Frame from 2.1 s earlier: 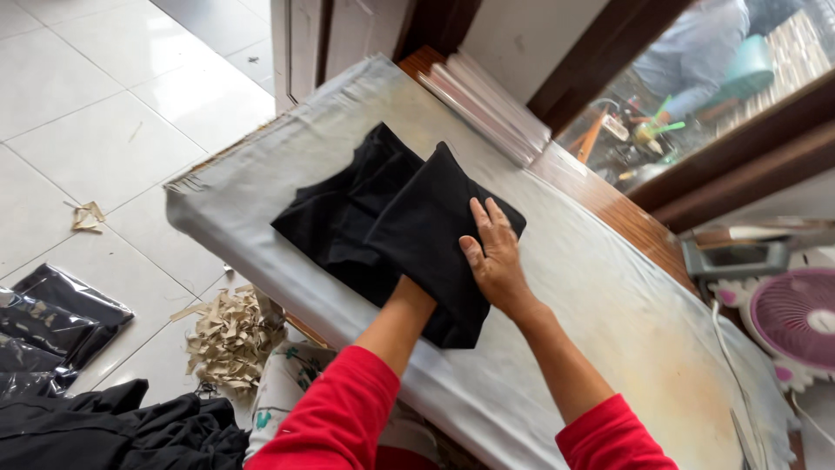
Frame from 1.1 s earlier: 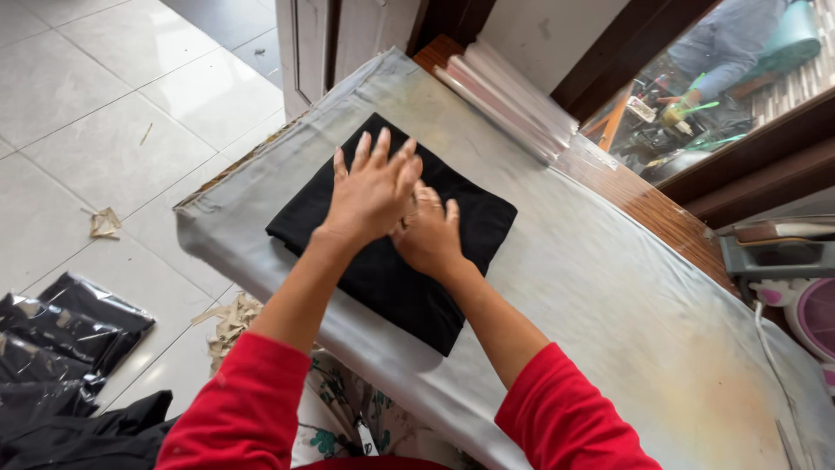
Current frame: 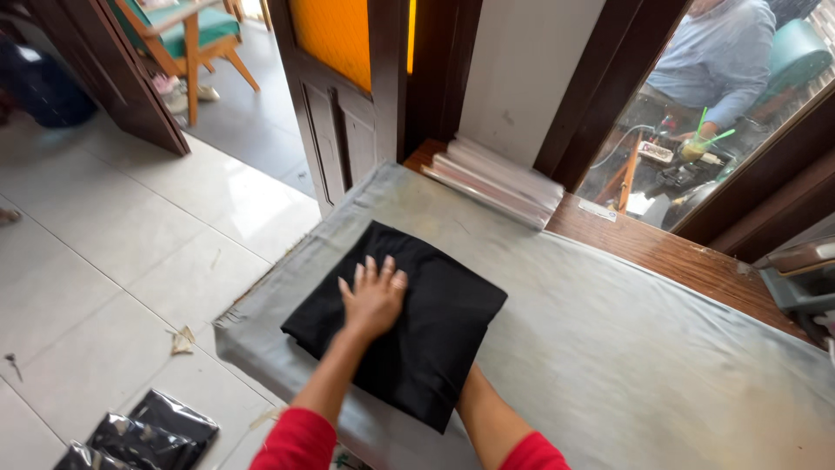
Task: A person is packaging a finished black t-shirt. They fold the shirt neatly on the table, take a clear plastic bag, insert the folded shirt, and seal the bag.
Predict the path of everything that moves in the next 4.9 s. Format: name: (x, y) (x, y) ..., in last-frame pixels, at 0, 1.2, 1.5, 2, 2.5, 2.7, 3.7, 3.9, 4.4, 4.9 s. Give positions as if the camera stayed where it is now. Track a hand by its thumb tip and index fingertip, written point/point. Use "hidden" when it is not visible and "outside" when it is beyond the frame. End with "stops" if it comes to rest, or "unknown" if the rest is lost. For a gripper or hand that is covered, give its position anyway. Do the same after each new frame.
black t-shirt: (398, 320) (616, 429) (636, 450) outside (668, 465) (672, 464) outside outside outside (669, 461)
left hand: (402, 284)/(392, 266) outside/(542, 450) (503, 407)/(502, 390) (548, 428)/(526, 419) (584, 408)/(569, 419) (571, 391)/(559, 392) (559, 450)/(539, 435) (541, 448)/(536, 421) (571, 359)/(576, 353) (597, 329)/(569, 332)
right hand: (483, 238)/(457, 235) outside/(738, 457) outside (770, 458)/(777, 440) (614, 427)/(620, 390) (581, 446)/(582, 402) outside outside (665, 432)/(667, 399) (652, 416)/(662, 384)

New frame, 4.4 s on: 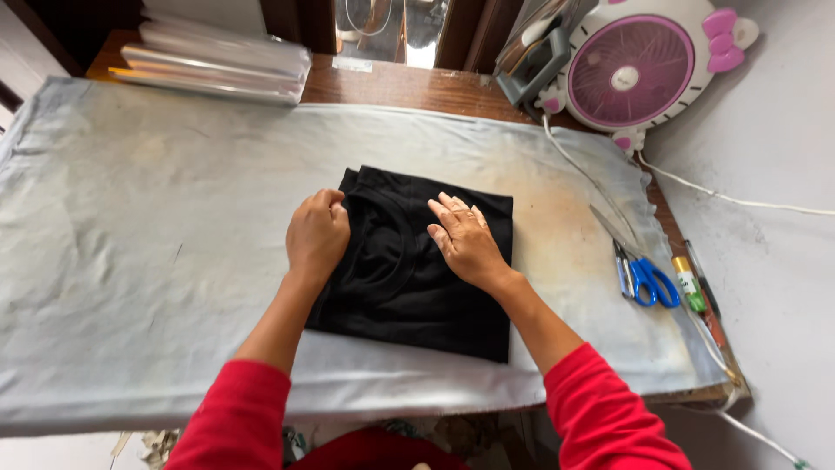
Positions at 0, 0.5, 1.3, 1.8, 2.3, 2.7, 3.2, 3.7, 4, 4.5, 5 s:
clear plastic bag: hidden hidden hidden hidden hidden hidden (201, 72) (198, 71) (184, 42) (74, 119) (153, 267)
left hand: (337, 215)/(343, 207) (367, 178)/(348, 193) (356, 248)/(349, 246) (394, 224)/(396, 187) (394, 230)/(384, 201) (321, 186)/(335, 176) (282, 172)/(297, 161) (264, 163)/(284, 153) (266, 164)/(284, 155) (61, 244)/(38, 227) (172, 303)/(143, 277)
right hand: (431, 238)/(430, 212) (424, 231)/(427, 202) (422, 232)/(424, 203) (421, 231)/(424, 201) (462, 224)/(488, 206) (382, 170)/(376, 158) (257, 98)/(258, 96) (268, 94)/(265, 94) (239, 16)/(231, 27) (150, 224)/(164, 233) (302, 354)/(295, 331)

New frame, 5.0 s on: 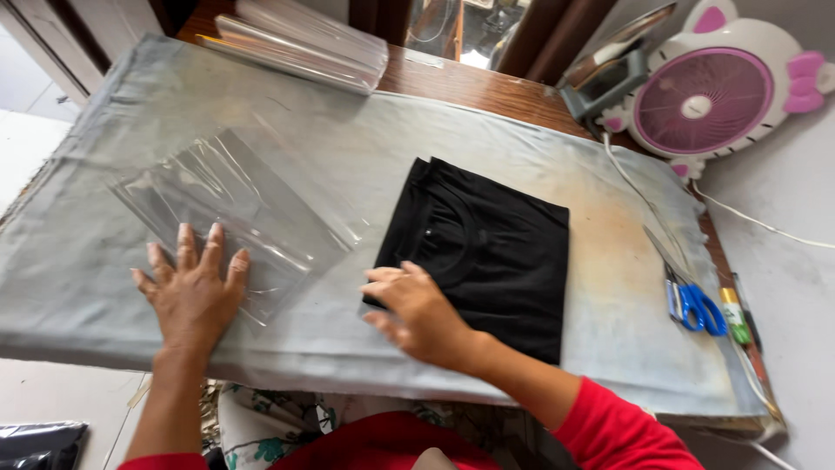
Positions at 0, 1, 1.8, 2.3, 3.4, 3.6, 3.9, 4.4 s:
black t-shirt: (478, 258) (459, 255) (469, 247) (526, 260) (654, 367) (655, 365) (644, 361) (506, 311)
clear plastic bag: (235, 222) (242, 219) (242, 219) (248, 221) (398, 275) (360, 280) (347, 287) (347, 277)
left hand: (246, 260)/(218, 232) (449, 281)/(416, 297) (465, 317)/(455, 317) (273, 217)/(219, 228) (429, 271)/(435, 306) (422, 302)/(434, 307) (470, 329)/(444, 278) (459, 347)/(449, 303)
right hand: (370, 326)/(365, 302) (483, 215)/(491, 200) (474, 288)/(472, 251) (551, 307)/(559, 279) (697, 403)/(689, 384) (697, 397)/(691, 370) (687, 390)/(675, 362) (575, 291)/(542, 271)

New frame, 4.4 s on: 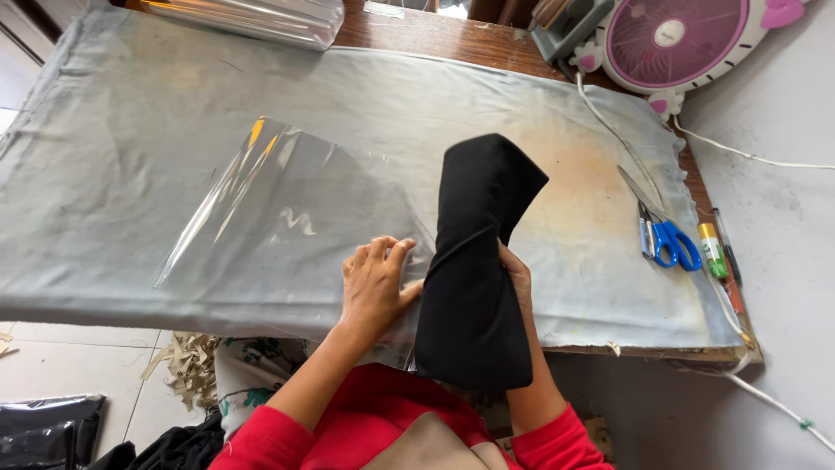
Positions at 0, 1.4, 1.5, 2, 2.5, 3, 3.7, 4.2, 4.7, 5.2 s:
black t-shirt: (476, 261) (453, 316) (450, 304) (404, 251) (429, 297) (446, 248) (384, 250) (362, 248) (356, 277) (370, 284)
clear plastic bag: (300, 228) (302, 164) (292, 124) (295, 71) (354, 193) (425, 186) (389, 229) (362, 247) (319, 239) (320, 246)
left hand: (423, 295)/(411, 252) (388, 229)/(386, 231) (382, 241)/(380, 241) (336, 272)/(345, 238) (410, 275)/(397, 236) (476, 391)/(450, 318) (431, 390)/(339, 332) (523, 389)/(493, 381) (271, 236)/(279, 218) (235, 241)/(273, 210)
right hand: (520, 224)/(490, 209) (426, 291)/(414, 282) (431, 262)/(413, 241) (417, 286)/(421, 245) (417, 289)/(427, 246) (461, 260)/(466, 236) (394, 263)/(410, 221) (381, 252)/(382, 214) (351, 263)/(377, 217) (342, 250)/(346, 215)

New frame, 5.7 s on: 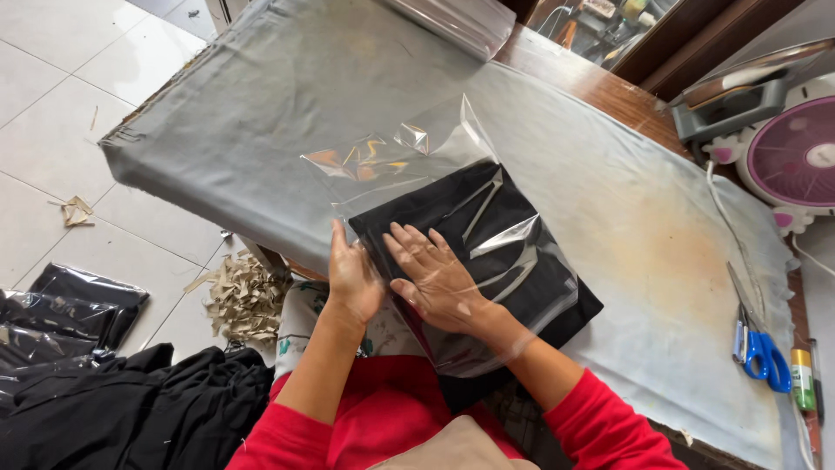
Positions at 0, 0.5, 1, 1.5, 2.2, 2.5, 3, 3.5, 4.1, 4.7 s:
black t-shirt: (472, 274) (460, 267) (432, 249) (433, 248) (457, 168) (478, 115) (494, 195) (404, 183) (413, 206) (449, 207)
clear plastic bag: (441, 235) (433, 230) (412, 207) (417, 214) (457, 125) (470, 147) (498, 149) (403, 194) (413, 219) (448, 218)
left hand: (333, 227)/(385, 220) (368, 190)/(366, 210) (365, 223)/(312, 185) (360, 302)/(357, 319) (317, 113)/(314, 144) (271, 54)/(245, 70) outside (388, 124)/(358, 145) (348, 305)/(319, 279) (372, 316)/(353, 291)
right hand: (391, 290)/(387, 244) (417, 259)/(417, 214) (552, 359)/(539, 344) (532, 257)/(543, 269) (607, 124)/(633, 157) (731, 105)/(765, 140) (647, 299)/(668, 311) (536, 304)/(531, 329) (428, 286)/(435, 239) (487, 313)/(499, 267)

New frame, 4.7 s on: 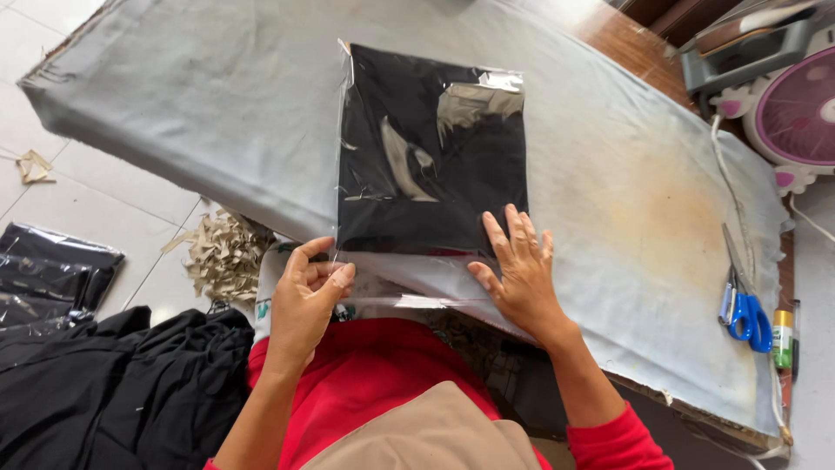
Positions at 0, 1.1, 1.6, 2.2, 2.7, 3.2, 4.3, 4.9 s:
left hand: (349, 275)/(330, 249) (332, 322)/(360, 298) (333, 283)/(352, 287) (315, 290)/(306, 262) (333, 283)/(355, 271) (332, 265)/(341, 261) (336, 230)/(324, 238) (321, 226)/(319, 226)
right hand: (472, 272)/(487, 224) (354, 309)/(357, 313) (449, 377)/(451, 373) (523, 421)/(543, 424) (481, 297)/(467, 278) (538, 276)/(534, 274) (541, 249)/(533, 258) (540, 241)/(541, 245)

